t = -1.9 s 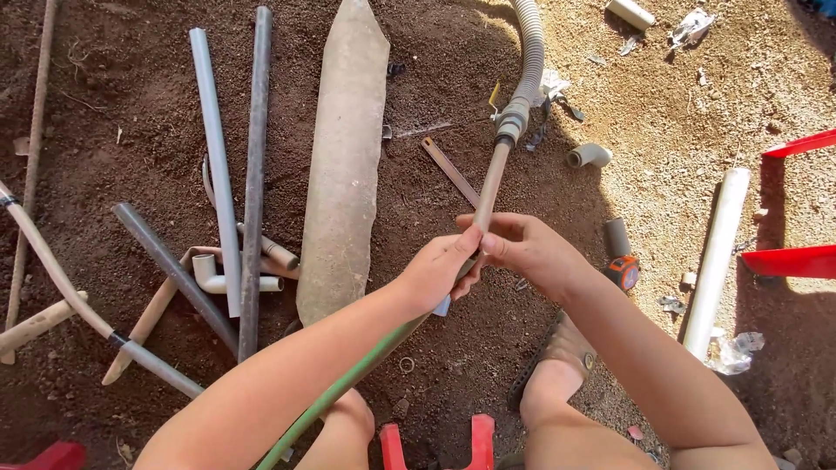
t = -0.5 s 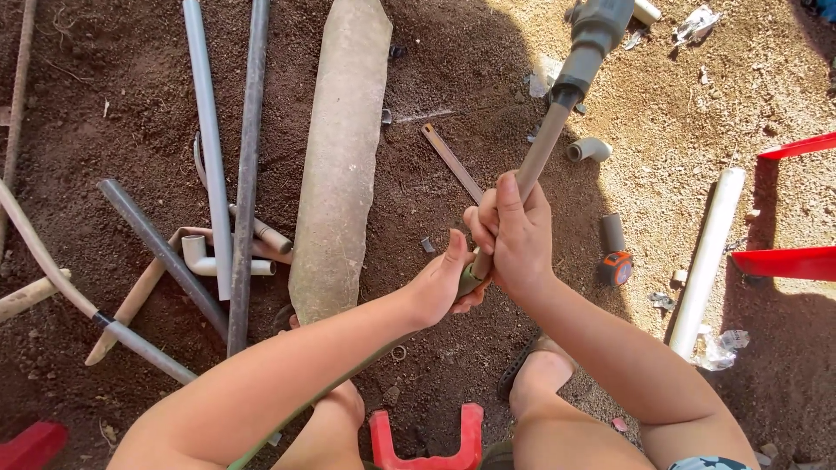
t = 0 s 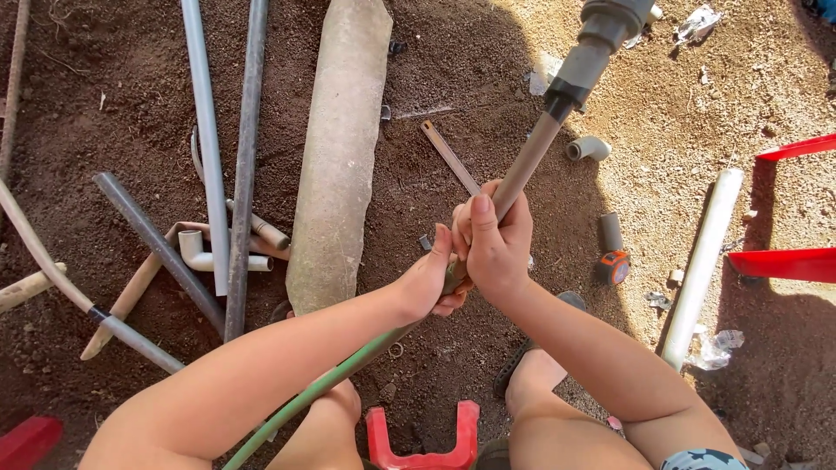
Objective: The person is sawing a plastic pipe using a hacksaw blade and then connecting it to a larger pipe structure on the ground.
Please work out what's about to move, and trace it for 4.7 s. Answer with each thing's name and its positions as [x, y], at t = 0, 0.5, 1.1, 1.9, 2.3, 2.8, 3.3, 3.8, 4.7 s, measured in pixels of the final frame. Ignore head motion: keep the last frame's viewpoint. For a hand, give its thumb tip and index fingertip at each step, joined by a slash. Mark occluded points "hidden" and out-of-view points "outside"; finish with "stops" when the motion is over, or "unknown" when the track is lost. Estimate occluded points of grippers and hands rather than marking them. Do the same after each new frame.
green hose with grey pipe end: [350, 364] [344, 372] [342, 379] [343, 376] [342, 374] [436, 271] [348, 377] [342, 374] [419, 304]
jointed pipe assembly with grey valve: [604, 26] [595, 32] [594, 38] [590, 35] [585, 58] [567, 67] [538, 68] [569, 45] [562, 77]
left hand: [435, 223]/[463, 285] [471, 286]/[465, 292] [463, 317]/[455, 309] [462, 303]/[436, 312] [462, 298]/[447, 298] [443, 255]/[450, 289] [425, 252]/[441, 284] [405, 243]/[445, 279] [413, 248]/[444, 282]
right hand: [488, 194]/[479, 206] [500, 195]/[488, 213] [488, 213]/[479, 228] [468, 216]/[464, 228] [466, 216]/[458, 229] [447, 222]/[451, 224] [525, 95]/[495, 120] [495, 132]/[509, 151] [481, 148]/[505, 164]

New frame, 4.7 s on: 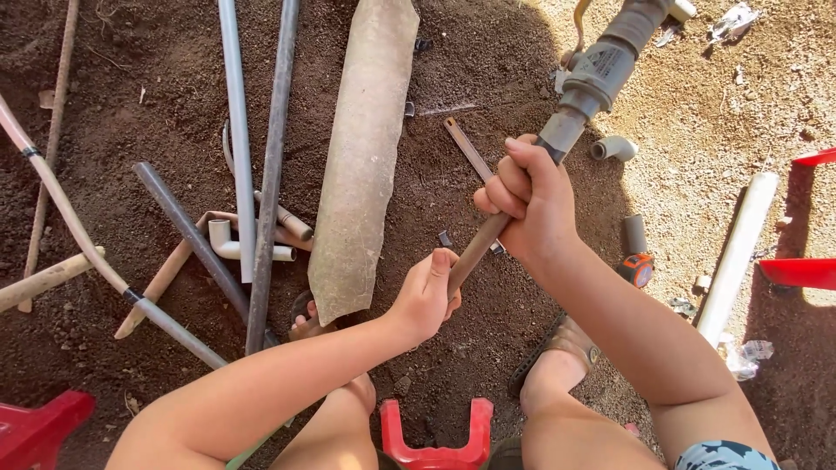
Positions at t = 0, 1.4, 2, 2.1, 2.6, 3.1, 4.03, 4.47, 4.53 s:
green hose with grey pipe end: [438, 300] [433, 295] [431, 271] [341, 366] [368, 317] [361, 312] [407, 264] [516, 175] [512, 189]
jointed pipe assembly with grey valve: [597, 76] [583, 81] [554, 83] [544, 77] [575, 31] outside outside outside outside
left hand: [434, 243]/[463, 280] [449, 294]/[431, 314] [450, 274]/[440, 293] [443, 263]/[430, 280] [456, 236]/[444, 254] [462, 232]/[452, 246] [572, 154]/[540, 172] [628, 61]/[596, 74] [621, 78]/[592, 78]
right hand: [509, 146]/[532, 163] [509, 134]/[531, 158] [497, 144]/[497, 159] [481, 152]/[473, 165] [490, 106]/[507, 140] [492, 101]/[514, 136] outside outside outside

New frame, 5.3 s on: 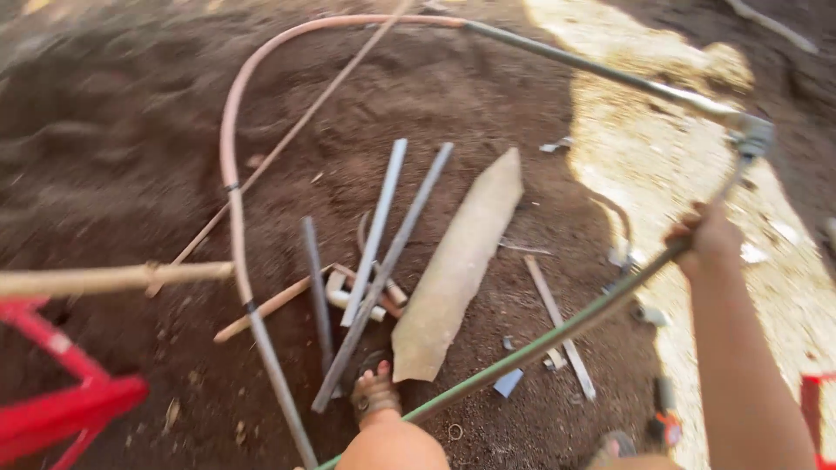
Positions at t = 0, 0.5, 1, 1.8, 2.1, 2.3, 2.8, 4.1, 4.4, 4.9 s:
green hose with grey pipe end: [509, 363] [522, 347] [542, 342] [543, 357] [561, 348] [559, 344] [545, 345] [507, 269] [553, 301] [574, 300]
jointed pipe assembly with grey valve: [751, 134] [768, 164] [709, 177] [733, 174] [750, 147] [750, 150] [748, 177] [688, 124] [727, 149] [774, 123]
right hand: [708, 199]/[699, 201] [742, 210]/[725, 217] [645, 234]/[626, 245] [695, 216]/[693, 234] [697, 216]/[704, 247] [696, 225]/[703, 249] [672, 231]/[680, 256] [535, 333]/[519, 326] [483, 357]/[482, 358] [569, 296]/[562, 303]

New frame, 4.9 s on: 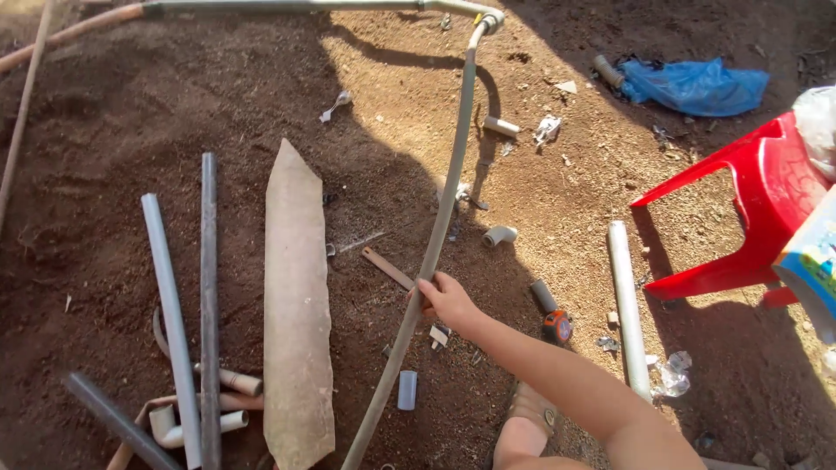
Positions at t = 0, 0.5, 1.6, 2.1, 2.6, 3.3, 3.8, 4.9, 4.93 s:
green hose with grey pipe end: [425, 277] [412, 272] [455, 280] [435, 249] [391, 197] [439, 219] [460, 246] [511, 242] [511, 244]
jointed pipe assembly with grey valve: [486, 23] [492, 22] [463, 2] outside outside outside stops
right hand: [417, 279]/[419, 284] [447, 244]/[441, 243] [382, 412]/[376, 406] [392, 312]/[391, 311] [387, 165]/[379, 166] [361, 396]/[357, 359] [456, 245]/[456, 255] [411, 313]/[408, 271] [407, 339]/[391, 295]

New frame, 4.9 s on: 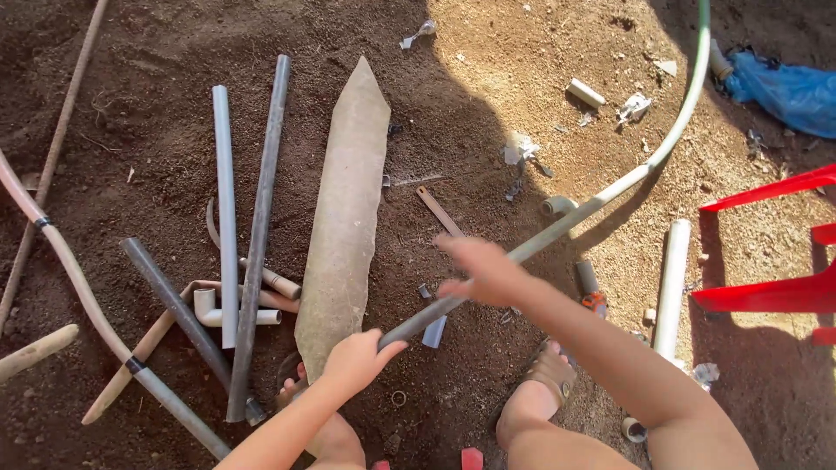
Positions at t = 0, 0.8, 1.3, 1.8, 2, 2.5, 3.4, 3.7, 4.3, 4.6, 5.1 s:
green hose with grey pipe end: [568, 222] [547, 234] [524, 243] [506, 268] [475, 285] [462, 285] [432, 275] [434, 258] [441, 225] [438, 230] [435, 240]
long dark grey plastic pipe: [257, 235] [257, 235] [257, 235] [257, 235] [257, 235] [211, 217] outside outside outside outside outside
left hand: [399, 346]/[376, 356] [337, 414]/[322, 408] [343, 414]/[329, 408] [374, 388]/[357, 375] [276, 358]/[293, 341] [259, 346]/[246, 351] [115, 310]/[143, 327] [103, 312]/[136, 324] [41, 320]/[79, 334] [46, 327]/[87, 341] [52, 329]/[86, 345]
right hand: [448, 287]/[440, 242] [408, 357]/[406, 336] [428, 351]/[409, 318] [403, 362]/[388, 336] [401, 363]/[389, 335] [405, 341]/[393, 315] [377, 324]/[368, 290] [375, 296]/[375, 262] [374, 252]/[381, 218] [376, 260]/[382, 229] [374, 271]/[381, 241]

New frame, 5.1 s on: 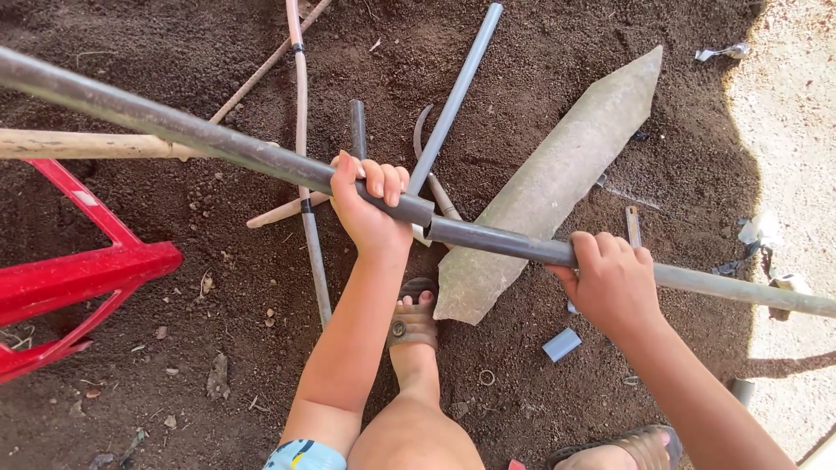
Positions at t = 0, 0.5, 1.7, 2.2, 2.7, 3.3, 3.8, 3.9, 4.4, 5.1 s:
green hose with grey pipe end: [660, 274] [635, 303] [624, 346] stops
long dark grey plastic pipe: [202, 136] [210, 107] [380, 120] [402, 106] [395, 117] [386, 142] [389, 149] [391, 148] [390, 133] [381, 140]
rusty hacksaw blade: [634, 232] [634, 232] [634, 232] [689, 279] [685, 276] [651, 270] [668, 251] [714, 228] [682, 235] [652, 244]
left hand: [338, 154]/[349, 180] [366, 169]/[361, 188] [385, 227]/[381, 237] [379, 235]/[374, 250] [370, 241]/[365, 256] [366, 252]/[358, 266] [374, 256]/[367, 268] [375, 257]/[369, 269] [383, 255]/[375, 263] [354, 238]/[376, 255]
right hand: [552, 260]/[577, 238] [524, 298]/[538, 276] [608, 295]/[616, 295] [646, 331]/[654, 329] [647, 333]/[659, 333] [629, 333]/[636, 334] [633, 308]/[638, 305] [656, 294]/[660, 288] [678, 300]/[685, 298] [657, 307]/[672, 298]

